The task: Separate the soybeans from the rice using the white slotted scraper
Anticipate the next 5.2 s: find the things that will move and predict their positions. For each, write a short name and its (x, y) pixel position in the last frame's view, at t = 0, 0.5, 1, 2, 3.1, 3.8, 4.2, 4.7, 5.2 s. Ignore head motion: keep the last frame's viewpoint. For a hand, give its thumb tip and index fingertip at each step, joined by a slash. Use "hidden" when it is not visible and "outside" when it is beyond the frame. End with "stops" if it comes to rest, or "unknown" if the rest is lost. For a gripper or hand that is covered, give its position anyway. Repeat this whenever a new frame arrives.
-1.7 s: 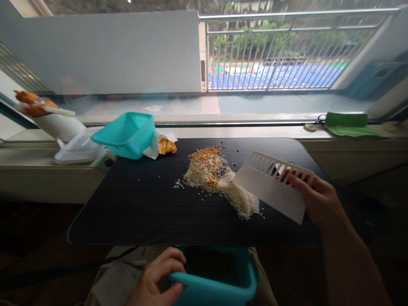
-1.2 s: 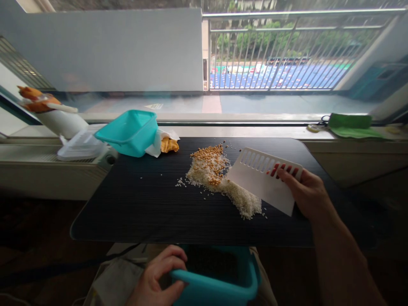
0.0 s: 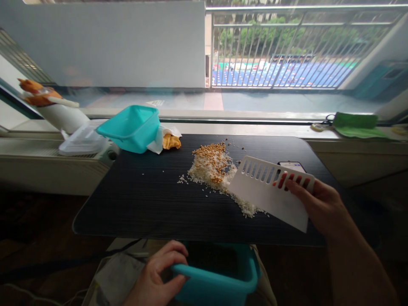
white slotted scraper: (272, 190) (269, 194) (268, 196) (251, 184) (185, 181) (179, 206) (179, 211) (225, 236) (253, 205)
teal plastic tub with dark contents: (215, 272) (217, 273) (216, 273) (217, 272) (206, 271) (175, 268) (165, 270) (192, 274) (208, 274)
left hand: (180, 274)/(187, 276) (181, 274)/(187, 277) (181, 275)/(187, 277) (182, 274)/(188, 276) (172, 273)/(177, 275) (145, 265)/(148, 267) (131, 266)/(134, 268) (157, 269)/(159, 274) (172, 274)/(176, 276)
right hand: (286, 181)/(281, 183) (281, 183)/(279, 183) (282, 187)/(278, 188) (260, 180)/(259, 179) (198, 182)/(192, 181) (195, 200)/(190, 201) (192, 206)/(186, 206) (240, 235)/(231, 232) (267, 210)/(261, 202)

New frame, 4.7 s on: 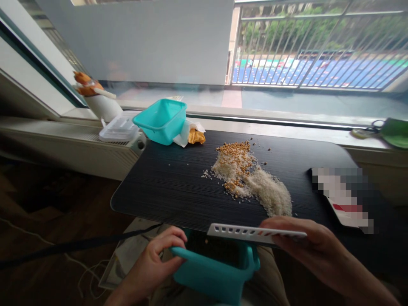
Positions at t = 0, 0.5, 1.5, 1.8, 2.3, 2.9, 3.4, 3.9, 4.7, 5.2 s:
white slotted scraper: (255, 235) (283, 208) (236, 232) (254, 219) (171, 205) (197, 235) (300, 218) (277, 193) (274, 201) (241, 195)
teal plastic tub with dark contents: (215, 265) (231, 269) (209, 264) (207, 261) (160, 247) (191, 265) (242, 270) (240, 269) (237, 267) (220, 262)
left hand: (182, 253)/(185, 259) (196, 261)/(200, 264) (178, 261)/(178, 267) (171, 267)/(170, 272) (129, 251)/(123, 255) (158, 265)/(151, 269) (213, 269)/(209, 273) unknown
right hand: (273, 236)/(262, 232) (302, 216)/(294, 207) (255, 231)/(244, 232) (274, 219)/(268, 212) (188, 211)/(176, 206) (215, 244)/(200, 238) (323, 231)/(307, 220) (293, 197)/(284, 192) (290, 204)/(283, 198) (257, 200)/(248, 194)

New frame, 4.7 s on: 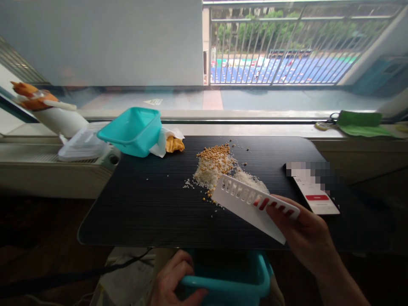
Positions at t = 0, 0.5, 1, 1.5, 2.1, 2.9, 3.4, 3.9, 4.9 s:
white slotted scraper: (254, 206) (222, 205) (182, 232) (258, 207) (252, 208) (255, 206) (231, 223) (247, 194) (250, 219)
teal plastic tub with dark contents: (227, 277) (209, 276) (178, 276) (207, 277) (211, 278) stops
left hand: (199, 285)/(192, 288) (178, 281)/(176, 288) (152, 282)/(149, 287) (174, 280)/(174, 287) (178, 281)/(179, 288) (179, 280)/(180, 288) stops
right hand: (267, 208)/(261, 201) (236, 208)/(228, 204) (201, 231)/(192, 233) (271, 209)/(264, 204) (266, 212)/(260, 206) (270, 208)/(263, 202) (247, 225)/(239, 224) (259, 198)/(253, 193) (265, 218)/(259, 212)

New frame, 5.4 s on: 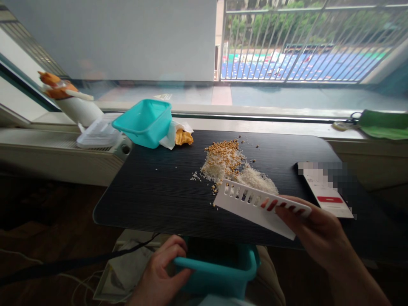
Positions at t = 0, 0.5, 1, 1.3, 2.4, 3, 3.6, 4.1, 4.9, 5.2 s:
white slotted scraper: (260, 207) (244, 237) (253, 192) (255, 198) (250, 191) (227, 208) (272, 190) (263, 193) (260, 202) (251, 209)
teal plastic tub with dark contents: (216, 267) (217, 267) (217, 266) (216, 266) (205, 264) (205, 264) (217, 266) stops
left hand: (186, 264)/(185, 270) (187, 263)/(186, 271) (185, 265)/(185, 271) (185, 264)/(185, 271) (177, 261)/(174, 268) (178, 261)/(174, 269) (186, 265)/(185, 270) (186, 265)/(186, 270) (188, 264)/(187, 271) (189, 263)/(188, 271)
right hand: (276, 209)/(270, 203) (262, 230)/(252, 228) (267, 197)/(262, 191) (270, 200)/(264, 195) (264, 194)/(258, 188) (245, 211)/(237, 208) (284, 189)/(278, 187) (275, 196)/(271, 192) (273, 201)/(267, 198) (267, 209)/(259, 205)

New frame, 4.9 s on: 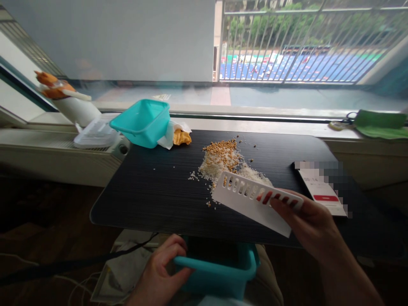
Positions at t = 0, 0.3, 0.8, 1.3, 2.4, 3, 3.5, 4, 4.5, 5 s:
white slotted scraper: (256, 201) (247, 208) (241, 232) (263, 194) (257, 198) (211, 226) (259, 193) (254, 196) (218, 208) (256, 187)
teal plastic tub with dark contents: (215, 266) (215, 266) (215, 266) (215, 266) (215, 266) (197, 262) (210, 265) (211, 266) (203, 264) (209, 264)
left hand: (185, 264)/(185, 271) (187, 263)/(185, 271) (187, 262)/(184, 271) (185, 263)/(184, 271) (185, 264)/(184, 270) (172, 259)/(170, 265) (181, 263)/(180, 269) (183, 262)/(181, 269) (177, 261)/(174, 268) (181, 262)/(180, 269)
right hand: (269, 200)/(264, 197) (263, 208)/(256, 204) (260, 228)/(251, 226) (275, 188)/(271, 188) (270, 197)/(267, 193) (228, 222)/(219, 223) (269, 190)/(265, 187) (267, 195)/(263, 192) (233, 210)/(224, 209) (268, 191)/(263, 187)

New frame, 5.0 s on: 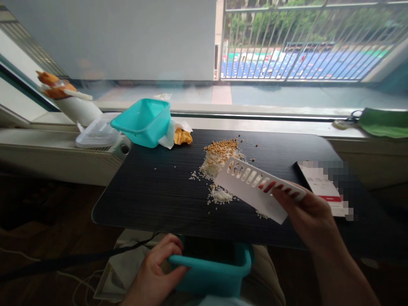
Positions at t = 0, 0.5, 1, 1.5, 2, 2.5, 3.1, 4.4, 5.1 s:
white slotted scraper: (258, 187) (256, 189) (231, 200) (219, 220) (249, 200) (234, 224) (274, 197) (286, 203) (285, 207)
teal plastic tub with dark contents: (211, 264) (211, 264) (196, 261) (192, 260) (202, 262) (202, 262) (213, 265) (228, 266) (230, 267)
left hand: (183, 262)/(181, 268) (183, 261)/(181, 269) (171, 257)/(167, 265) (166, 257)/(163, 265) (175, 259)/(171, 267) (175, 258)/(172, 268) (185, 262)/(182, 269) (196, 266)/(195, 273) (196, 268)/(195, 273)
right hand: (271, 191)/(266, 187) (268, 188)/(263, 185) (247, 199)/(239, 195) (234, 221)/(224, 220) (261, 202)/(255, 198) (248, 221)/(240, 220) (288, 196)/(280, 191) (302, 204)/(293, 199) (304, 207)/(293, 204)

